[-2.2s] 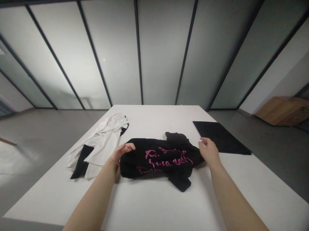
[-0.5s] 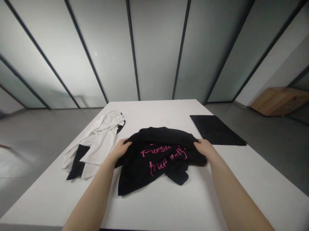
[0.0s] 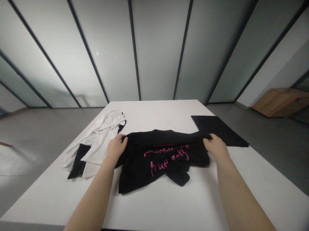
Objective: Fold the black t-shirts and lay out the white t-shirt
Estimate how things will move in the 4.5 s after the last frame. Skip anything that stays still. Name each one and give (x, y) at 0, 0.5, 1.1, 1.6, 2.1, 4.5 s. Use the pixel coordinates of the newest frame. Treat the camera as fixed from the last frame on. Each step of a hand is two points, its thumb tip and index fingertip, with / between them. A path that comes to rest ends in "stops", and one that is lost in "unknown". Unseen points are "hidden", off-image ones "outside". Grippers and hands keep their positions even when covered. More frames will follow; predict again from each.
black t-shirt with pink lettering: (162, 157) (161, 157) (161, 155) (161, 159) (161, 170) (162, 134)
left hand: (126, 138)/(125, 138) (128, 137)/(129, 136) (118, 132)/(112, 139) (127, 136)/(127, 136) (120, 151)/(123, 155) (156, 139)/(154, 140)
right hand: (204, 140)/(204, 136) (204, 132)/(202, 133) (202, 135)/(205, 135) (200, 134)/(200, 128) (198, 148)/(199, 152) (170, 144)/(170, 145)

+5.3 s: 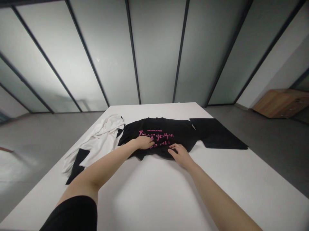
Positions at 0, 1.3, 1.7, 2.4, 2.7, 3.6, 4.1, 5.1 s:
black t-shirt with pink lettering: (159, 138) (157, 139) (158, 161) (160, 159) (158, 160) (157, 171) stops
left hand: (154, 144)/(151, 146) (131, 144)/(127, 148) (143, 145)/(140, 149) (146, 155)/(143, 146) (133, 153)/(130, 146) (143, 142)/(140, 139) (143, 133)/(143, 131) (127, 135)/(125, 136)

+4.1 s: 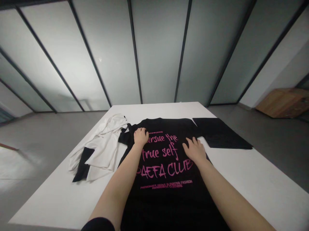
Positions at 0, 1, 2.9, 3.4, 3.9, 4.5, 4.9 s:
black t-shirt with pink lettering: (164, 169) (163, 170) (163, 171) (163, 171) (164, 175) (166, 179) (165, 177)
left hand: (147, 133)/(146, 131) (130, 134)/(128, 135) (131, 142)/(130, 141) (138, 128)/(136, 124) (157, 145)/(154, 137) (159, 142)/(154, 138) (137, 129)/(135, 125)
right hand: (184, 144)/(188, 138) (190, 129)/(190, 126) (188, 125)/(188, 125) (174, 128)/(172, 122) (169, 142)/(170, 135) (170, 140)/(172, 138) (181, 127)/(181, 122)

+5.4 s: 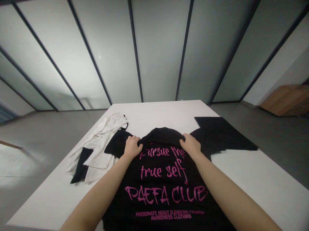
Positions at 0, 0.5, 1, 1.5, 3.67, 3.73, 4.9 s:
black t-shirt with pink lettering: (165, 186) (168, 198) (165, 174) (168, 179) stops
left hand: (140, 144)/(140, 143) (132, 176)/(131, 177) (139, 126)/(136, 120) (157, 147)/(155, 140) (121, 128)/(121, 128) (120, 128)/(120, 128) (118, 126)/(119, 128)
right hand: (182, 140)/(182, 138) (193, 166)/(192, 167) (173, 126)/(174, 118) (170, 144)/(172, 137) (187, 131)/(185, 130) (187, 131)/(185, 130) (184, 133)/(183, 132)

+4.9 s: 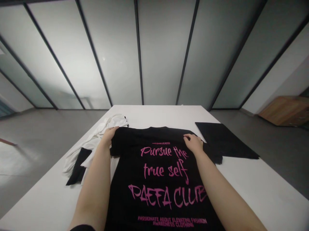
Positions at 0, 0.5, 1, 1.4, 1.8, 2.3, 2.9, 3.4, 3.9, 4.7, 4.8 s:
left hand: (119, 127)/(120, 129) (118, 131)/(119, 132) (120, 136)/(115, 136) (121, 133)/(120, 135) (120, 132)/(116, 132) (125, 129)/(120, 130) (139, 137)/(137, 132) (145, 138)/(142, 133) unknown
right hand: (185, 137)/(184, 136) (185, 137)/(184, 136) (177, 137)/(175, 134) (165, 132)/(167, 129) (162, 127)/(163, 122) (142, 147)/(140, 145) (146, 148)/(145, 142) (175, 137)/(176, 134) (195, 138)/(202, 138) (186, 143)/(189, 143) (189, 141)/(190, 142)

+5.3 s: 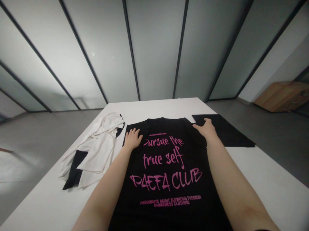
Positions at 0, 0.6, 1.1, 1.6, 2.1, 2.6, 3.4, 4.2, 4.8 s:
black t-shirt with pink lettering: (164, 175) (164, 174) (164, 174) (165, 174) (165, 174) (163, 166) (163, 165) (163, 166) (160, 155)
left hand: (141, 135)/(138, 130) (141, 136)/(139, 130) (141, 135)/(139, 130) (130, 131)/(126, 131) (128, 129)/(128, 133) unknown
right hand: (197, 124)/(205, 120) (181, 124)/(182, 123) (177, 130)/(181, 125) (176, 125)/(180, 120) (185, 124)/(189, 126) (182, 119)/(184, 116) (174, 128)/(175, 125) (176, 139)/(181, 131) (172, 131)/(178, 125)

